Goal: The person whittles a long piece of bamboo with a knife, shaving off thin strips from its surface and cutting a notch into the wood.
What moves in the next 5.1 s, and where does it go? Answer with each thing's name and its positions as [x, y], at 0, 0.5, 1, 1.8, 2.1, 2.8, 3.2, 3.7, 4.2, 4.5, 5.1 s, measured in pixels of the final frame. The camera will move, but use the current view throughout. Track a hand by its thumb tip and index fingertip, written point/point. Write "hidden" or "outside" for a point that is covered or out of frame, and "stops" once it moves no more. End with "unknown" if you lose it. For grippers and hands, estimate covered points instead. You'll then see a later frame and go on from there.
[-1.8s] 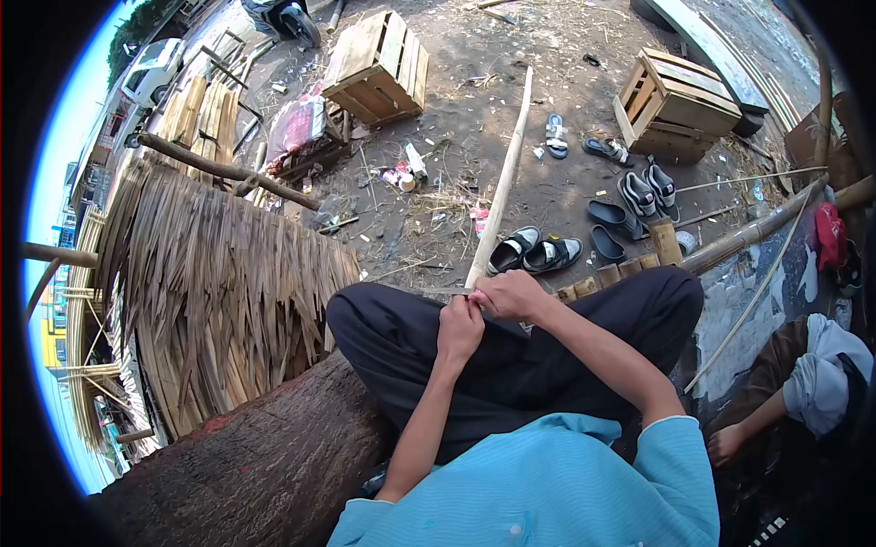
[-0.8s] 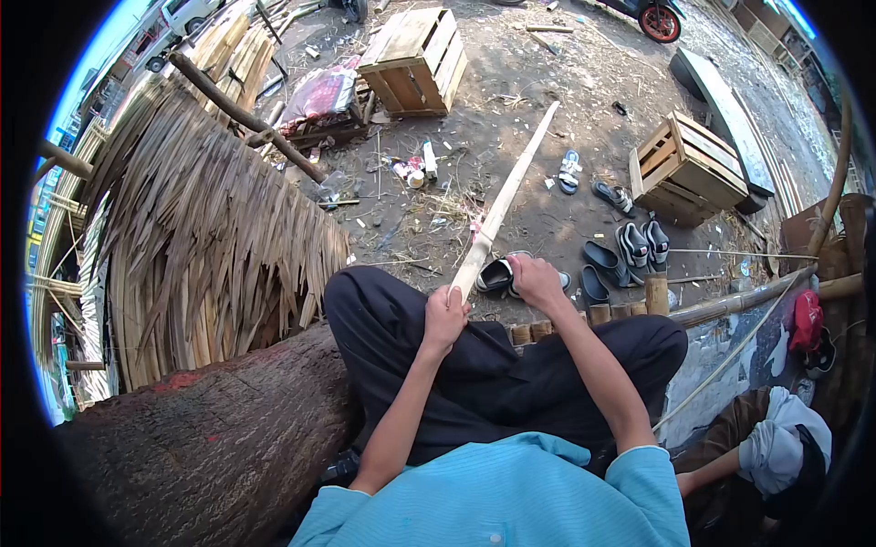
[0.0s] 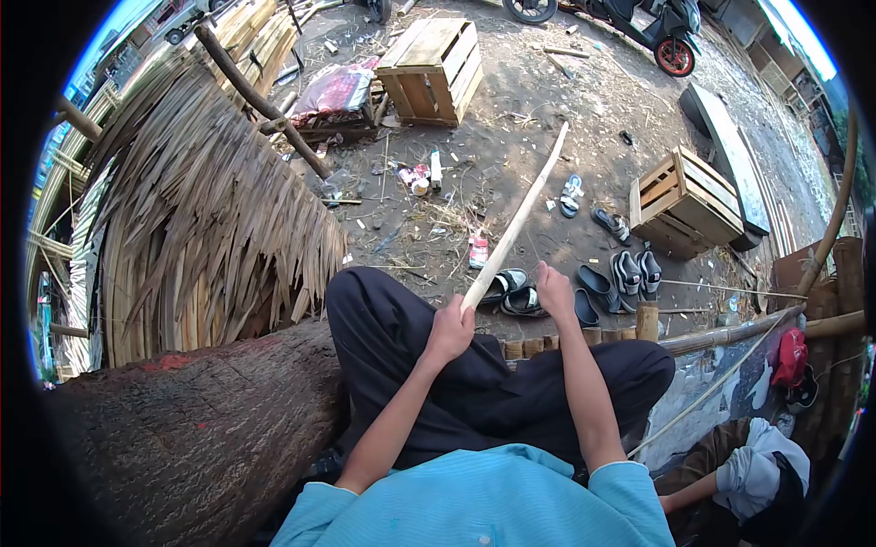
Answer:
long pale bamboo strip: [519, 220] [529, 222] [529, 218] [534, 217] [534, 225] [536, 237] [538, 238] [540, 233] [542, 238] stops
knife with pink handle: [537, 257] [503, 269] [486, 287] [491, 285] [472, 303] [480, 321] [468, 331] [481, 312] [490, 304] [516, 280] [478, 333]
left hand: [472, 309]/[463, 306] [482, 314]/[472, 302] [463, 293]/[470, 303] [464, 287]/[469, 301] [465, 295]/[469, 312] [470, 311]/[472, 326] [467, 308]/[471, 324] [464, 303]/[469, 320] [467, 309]/[475, 327] [467, 310]/[474, 327] [467, 322]/[475, 338]
right hand: [539, 262]/[541, 278] [510, 277]/[515, 285] [494, 295]/[505, 304] [495, 289]/[506, 298] [482, 312]/[491, 317] [485, 327]/[498, 334] [477, 340]/[491, 344] [487, 322]/[496, 328] [500, 309]/[512, 322] [515, 287]/[520, 302] [486, 343]/[494, 348]

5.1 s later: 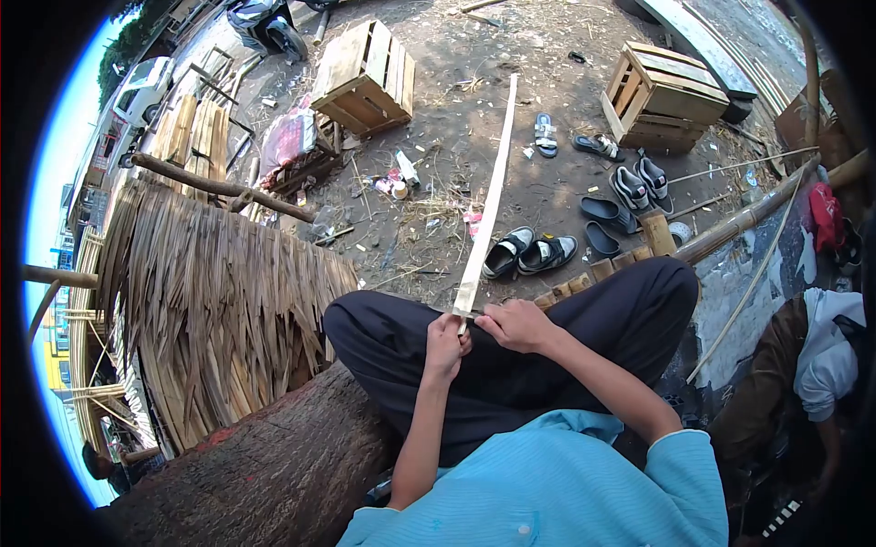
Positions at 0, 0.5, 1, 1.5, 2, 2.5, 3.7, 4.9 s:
knife with pink handle: [469, 315] [455, 323] [475, 290] [479, 297] [473, 320] [472, 318] [487, 273] [454, 321]
left hand: [454, 308]/[469, 320] [450, 319]/[458, 335] [457, 319]/[464, 340] [465, 320]/[475, 340] [464, 319]/[477, 333] [463, 315]/[476, 331] [463, 316]/[476, 329] [467, 324]/[475, 326]
right hand: [478, 322]/[493, 322] [466, 330]/[488, 328] [480, 295]/[503, 298] [483, 302]/[508, 304] [483, 316]/[507, 317] [481, 321]/[505, 319] [495, 278]/[515, 289] [470, 318]/[492, 316]

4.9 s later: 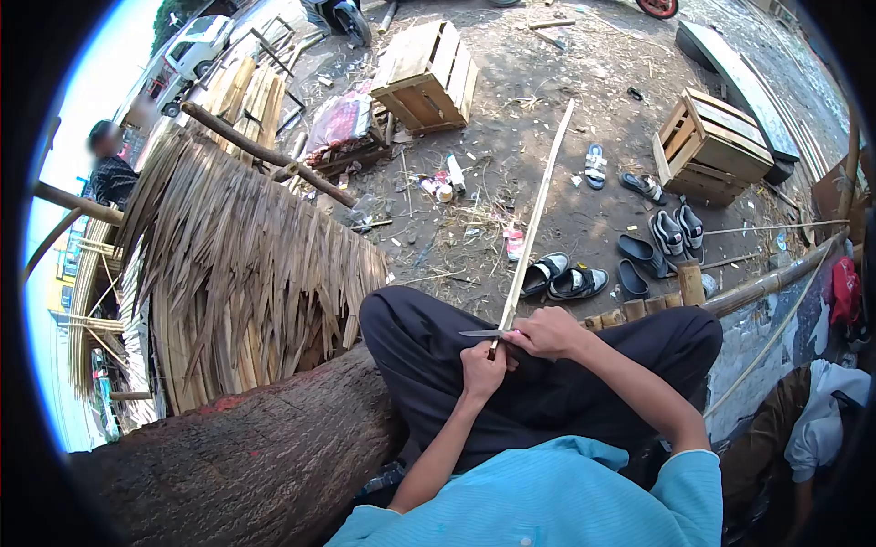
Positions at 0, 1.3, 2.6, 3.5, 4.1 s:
knife with pink handle: [493, 334] [492, 327] [507, 318] [492, 328] [505, 311]
left hand: [504, 339]/[511, 342] [499, 335]/[508, 337] [503, 339]/[513, 334] [496, 336]/[500, 321] [489, 330]/[497, 320]

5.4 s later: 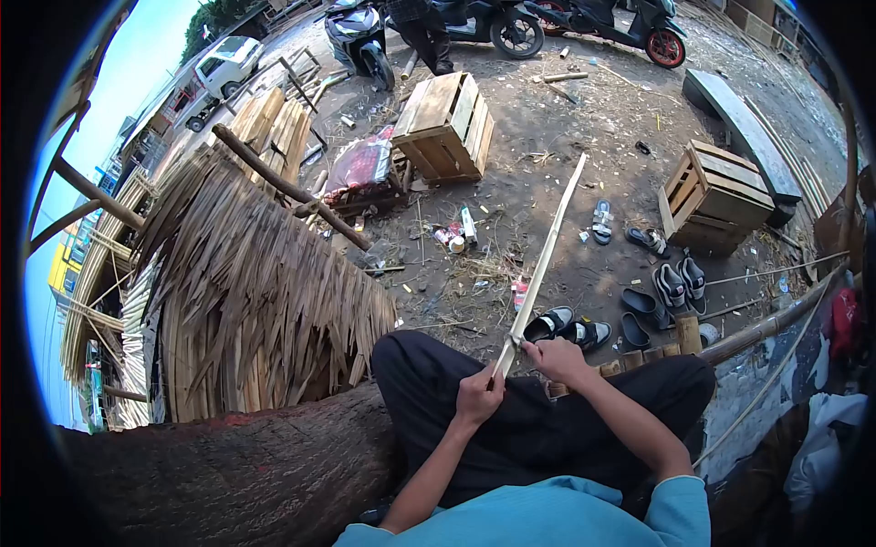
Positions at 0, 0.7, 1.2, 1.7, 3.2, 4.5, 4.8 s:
long pale bamboo strip: [545, 260] [555, 268] [557, 268] [544, 266] [532, 266] [566, 252] [546, 182]
knife with pink handle: [520, 343] [527, 320] [540, 317] [520, 338] [546, 316] [573, 312] [550, 333]
left hand: [499, 372]/[500, 362] [504, 368]/[506, 358] [501, 368]/[503, 358] [500, 365]/[502, 357] [496, 355]/[492, 349] [542, 390]/[533, 401] [521, 373]/[515, 385]
right hand: [526, 350]/[543, 360] [517, 341]/[524, 329] [534, 324]/[547, 329] [510, 353]/[510, 346] [543, 314]/[546, 315] [562, 308]/[569, 315] [546, 334]/[552, 335]

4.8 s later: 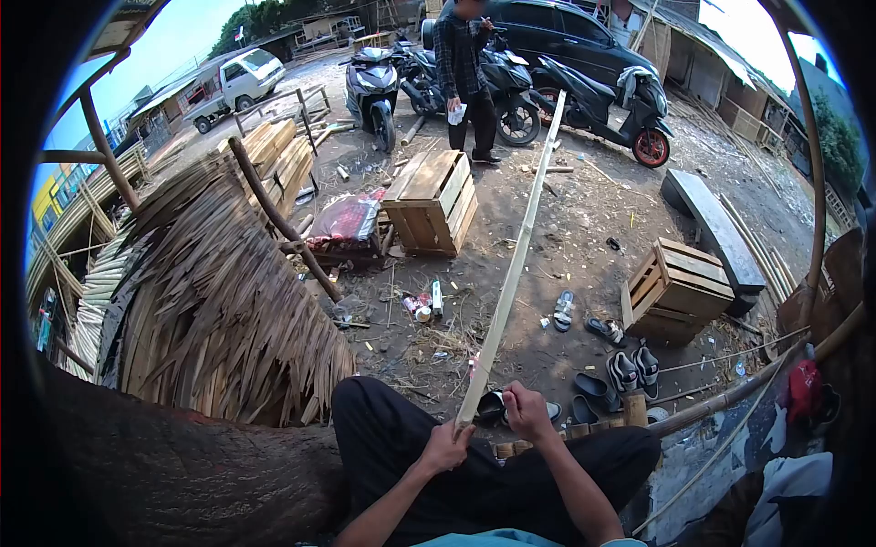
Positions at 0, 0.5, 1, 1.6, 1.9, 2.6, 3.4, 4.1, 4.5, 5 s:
long pale bamboo strip: [517, 265] [523, 269] [537, 285] [555, 288] [564, 289] [597, 285] [578, 300] [568, 287] [561, 323] [557, 362]
knife with pink handle: [504, 394] [469, 410] [510, 355] [516, 344] [511, 356] [515, 365] [523, 371] [511, 385] [537, 369] [540, 370]
left hand: [474, 427]/[467, 438] [467, 433]/[463, 434] [470, 434]/[463, 441] [470, 432]/[465, 438] [470, 432]/[466, 438] [472, 440]/[466, 442] [472, 436]/[466, 440] [466, 451]/[460, 455] [461, 456]/[457, 465] [483, 481]/[472, 485]
right hand: [500, 394]/[506, 396] [478, 418]/[500, 417] [511, 362]/[526, 367] [516, 359]/[532, 360] [517, 364]/[532, 365] [521, 374]/[540, 371] [531, 376]/[549, 375] [518, 397]/[533, 393] [536, 370]/[539, 382] [538, 372]/[545, 391]

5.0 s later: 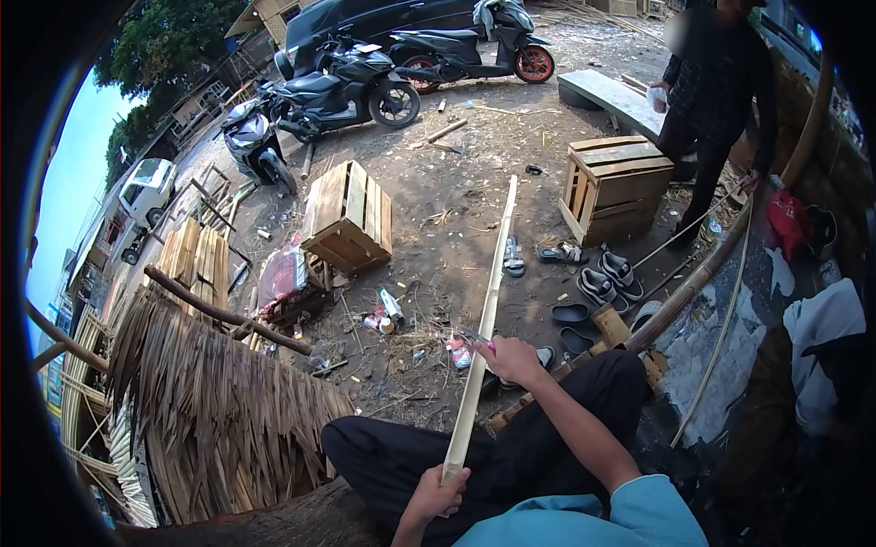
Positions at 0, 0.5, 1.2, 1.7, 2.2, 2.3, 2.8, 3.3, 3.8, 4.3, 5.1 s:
long pale bamboo strip: [486, 328] [475, 305] [470, 362] [450, 377] [455, 384] [452, 390] [438, 393] [439, 402] [450, 401] [446, 398] [448, 387]
knife with pink handle: [479, 341] [476, 333] [478, 359] [454, 395] [449, 409] [452, 410] [443, 421] [450, 403] [454, 402] [447, 430] [449, 397]
left hand: [469, 472]/[463, 479] [494, 473]/[477, 473] [447, 380]/[467, 391] [441, 382]/[457, 388] [455, 409]/[459, 420] [454, 411]/[458, 424] [450, 441]/[451, 447] [450, 436]/[452, 436] stops
right hand: [475, 345]/[498, 357] [458, 362]/[473, 361] [460, 365]/[469, 376] [440, 396]/[449, 403] [453, 419]/[474, 404] [455, 419]/[474, 406] [447, 425]/[467, 415] [455, 405]/[475, 395] [454, 407]/[475, 397] [456, 429]/[472, 418] [453, 404]/[472, 392]

